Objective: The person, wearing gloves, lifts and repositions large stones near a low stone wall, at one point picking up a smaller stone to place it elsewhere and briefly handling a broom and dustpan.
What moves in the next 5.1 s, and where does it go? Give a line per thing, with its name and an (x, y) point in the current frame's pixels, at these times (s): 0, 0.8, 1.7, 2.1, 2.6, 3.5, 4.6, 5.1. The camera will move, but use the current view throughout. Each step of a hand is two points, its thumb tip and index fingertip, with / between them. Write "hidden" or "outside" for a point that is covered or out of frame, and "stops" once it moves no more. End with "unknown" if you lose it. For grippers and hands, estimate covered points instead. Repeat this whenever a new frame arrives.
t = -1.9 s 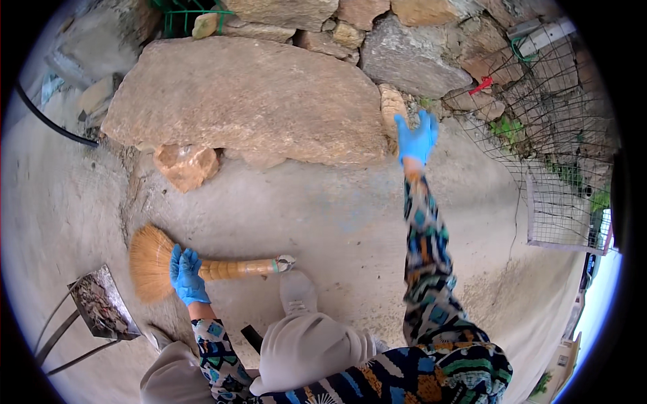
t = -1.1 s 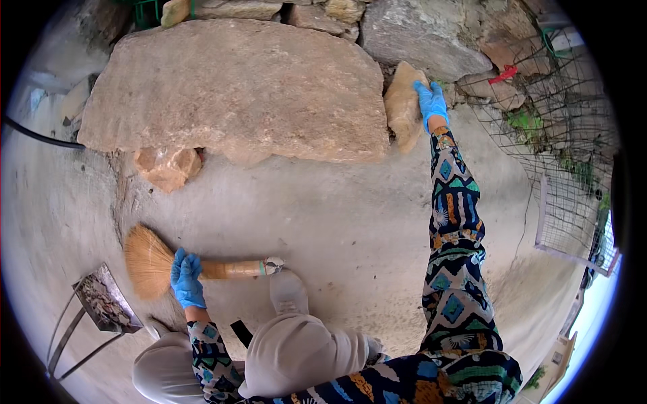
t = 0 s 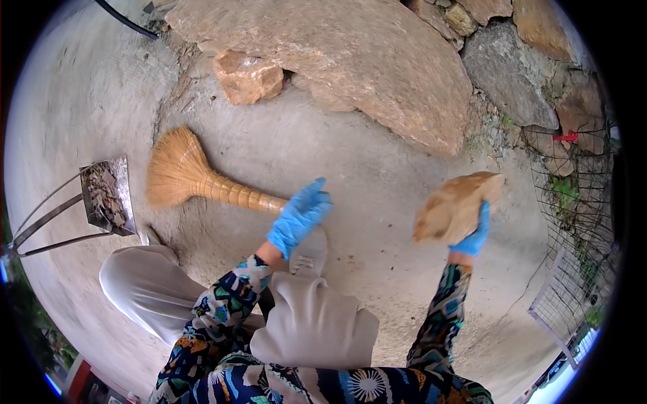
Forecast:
tan wedge-shaped stone: (455, 207) (314, 146) (306, 174) (387, 197) (392, 177) stops
chunky orange stone: (248, 78) (248, 78) (248, 78) (248, 78) (248, 78) (248, 78) (248, 78) (275, 67)
left hand: (319, 206)/(318, 182) (308, 158)/(297, 150) (295, 188)/(277, 174) (315, 177)/(287, 153) outside (224, 1)/outside (242, 83)/(210, 79) (264, 65)/(242, 48)
right hand: (483, 203)/(467, 189) (326, 132)/(318, 131) (320, 158)/(315, 153) (402, 184)/(406, 176) (465, 162)/(488, 151) (418, 106)/(431, 99) (301, 103)/(305, 81) (291, 47)/(296, 3)

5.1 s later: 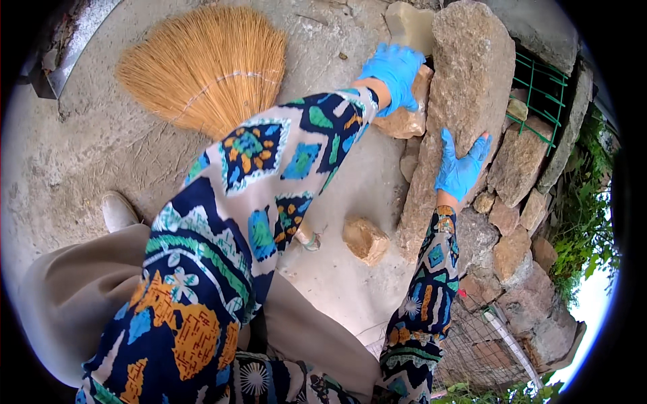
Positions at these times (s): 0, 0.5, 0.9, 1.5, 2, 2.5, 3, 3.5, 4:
chunky orange stone: (406, 106) (404, 105) (393, 103) (385, 110) (380, 122) (342, 105) (342, 103) (353, 135) (340, 135)
left hand: (412, 103)/(418, 62) (415, 108)/(421, 67) (393, 135)/(390, 78) (390, 148)/(371, 101) (394, 81)/(386, 75) (290, 63)/(307, 71) (272, 70)/(303, 74) (319, 170)/(311, 140) (309, 167)/(292, 139)

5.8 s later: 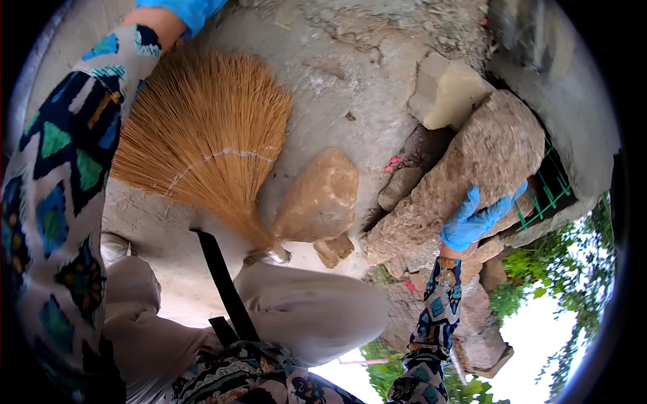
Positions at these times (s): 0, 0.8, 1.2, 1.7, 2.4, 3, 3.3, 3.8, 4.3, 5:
large flat stone slab: (460, 177) (460, 177) (460, 177) (460, 177) (460, 177) (404, 148) (400, 144) (400, 133) (390, 113) (394, 126)
smooth pale beige stone: (447, 93) (429, 82) (431, 84) hidden hidden hidden hidden hidden hidden hidden
right hand: (479, 191)/(517, 184) (475, 183)/(509, 179) (474, 180)/(511, 172) (467, 173)/(502, 156) (474, 169)/(487, 149) (410, 23)/(414, 20) outside/(421, 1) outside outside (381, 21)/(369, 13)

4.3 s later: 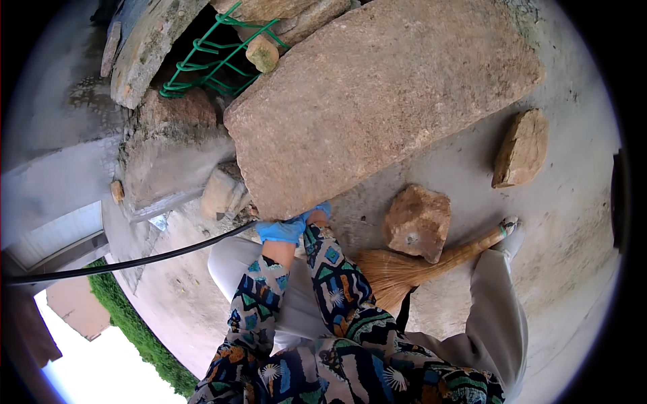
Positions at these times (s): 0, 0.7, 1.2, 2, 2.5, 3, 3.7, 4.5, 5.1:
large flat stone slab: (374, 101) (376, 104) (375, 90) (373, 96) (387, 112) (365, 95) (359, 87) (370, 93) (338, 122)
left hand: (259, 201)/(278, 188) (266, 203)/(282, 187) (260, 201)/(277, 181) (250, 187)/(271, 173) (270, 193)/(288, 178) (280, 205)/(298, 185) (278, 203)/(291, 185) (286, 205)/(294, 183) (254, 193)/(269, 186)
right hand: (301, 199)/(307, 189) (318, 199)/(320, 195) (338, 185)/(328, 177) (356, 181)/(343, 172) (384, 181)/(378, 174) (395, 185)/(389, 181) (305, 120)/(307, 96) (322, 219)/(321, 215) (366, 173)/(351, 164)

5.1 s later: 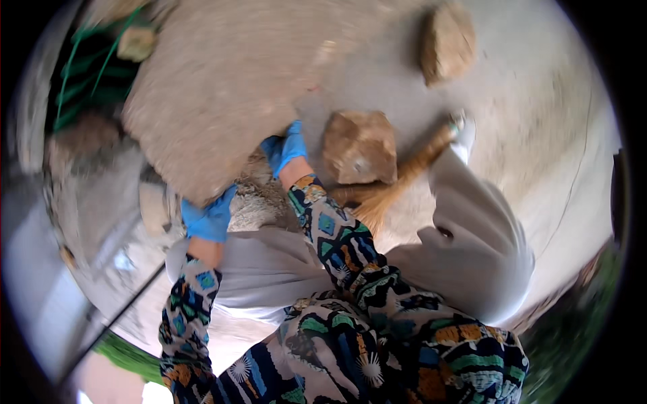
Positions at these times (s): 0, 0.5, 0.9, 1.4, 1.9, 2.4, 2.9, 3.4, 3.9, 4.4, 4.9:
chunky orange stone: (360, 147) (360, 147) (360, 147) (360, 147) (360, 147) (360, 147) (373, 154) (362, 157) (376, 200) (362, 193) (384, 209)
large flat stone slab: (248, 76) (265, 40) (255, 63) (282, 32) stops
left hand: (189, 185)/(202, 171) (184, 177)/(198, 165) (189, 183)/(203, 169) (161, 186)/(148, 182) (193, 141)/(161, 144) (221, 201)/(190, 217) (354, 171)/(346, 170) (355, 167)/(348, 163) (378, 204)/(369, 190) (357, 221)/(337, 196) (373, 221)/(359, 214)
right hand: (297, 119)/(278, 116) (283, 121)/(269, 131) (280, 130)/(277, 131) outside outside outside (378, 84)/(364, 90) (341, 125)/(345, 114) (356, 172)/(346, 153) (370, 135)/(350, 130) (406, 179)/(392, 158)

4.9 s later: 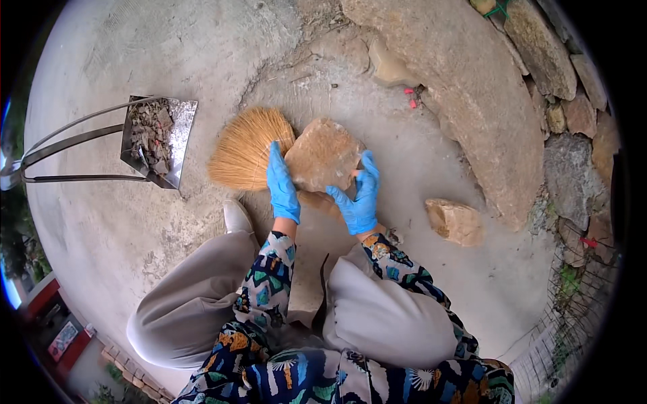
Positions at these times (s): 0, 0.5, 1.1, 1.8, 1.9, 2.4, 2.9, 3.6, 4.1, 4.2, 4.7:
chunky orange stone: (323, 156) (324, 158) (269, 147) (246, 155) (261, 143) (364, 120) (389, 154) stops
left hand: (280, 156)/(278, 142) (295, 162)/(283, 154) (230, 159)/(237, 155) (206, 167)/(213, 159) (224, 154)/(231, 149) (333, 116)/(321, 106) (341, 56)/(323, 34) outside outside outside outside
right hand: (333, 186)/(359, 166) (333, 167)/(326, 161) (275, 156)/(269, 153) (255, 161)/(252, 156) (273, 150)/(267, 147) (366, 138)/(362, 134) (425, 180)/(452, 168) (516, 169)/(526, 173) (512, 170)/(521, 172) (511, 168)/(521, 170) (514, 174)/(516, 172)

